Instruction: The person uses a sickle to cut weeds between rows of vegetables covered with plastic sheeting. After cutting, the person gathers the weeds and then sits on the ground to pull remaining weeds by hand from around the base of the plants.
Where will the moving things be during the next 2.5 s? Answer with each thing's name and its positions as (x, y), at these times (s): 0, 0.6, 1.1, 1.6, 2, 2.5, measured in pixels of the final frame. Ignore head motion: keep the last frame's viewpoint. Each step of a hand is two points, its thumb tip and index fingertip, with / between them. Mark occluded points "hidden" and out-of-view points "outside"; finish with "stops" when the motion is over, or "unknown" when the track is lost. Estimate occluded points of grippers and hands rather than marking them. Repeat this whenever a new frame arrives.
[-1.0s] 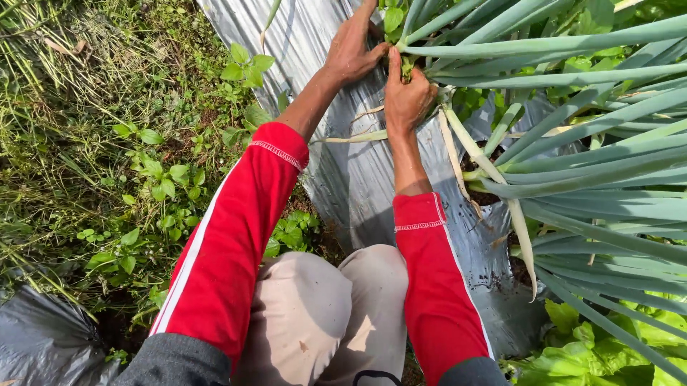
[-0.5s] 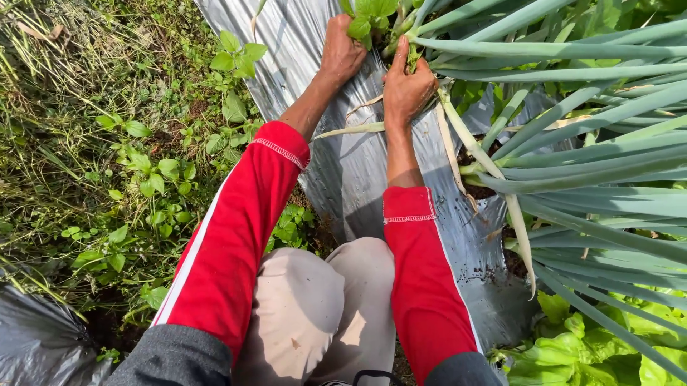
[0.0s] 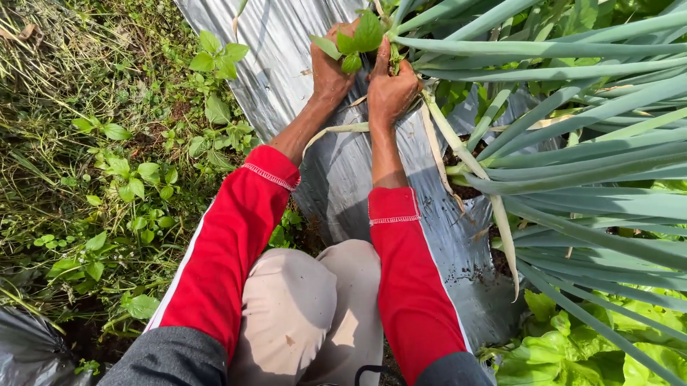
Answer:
broad-leaved weed bunch: (352, 41) (367, 30) (360, 23) (360, 38) (291, 58) (207, 152)
small green weed sprigs: (395, 59) (397, 58) (395, 58) (393, 59) (393, 63) (383, 76)
left hand: (360, 40)/(369, 18) (363, 49)/(365, 23) (368, 28)/(353, 36) (356, 46)/(351, 55) (276, 89)/(284, 84) (214, 187)/(215, 174)
right hand: (385, 47)/(385, 76) (384, 45)/(381, 76) (381, 43)/(381, 77) (382, 45)/(382, 79) (377, 47)/(381, 82) (363, 78)/(373, 85)

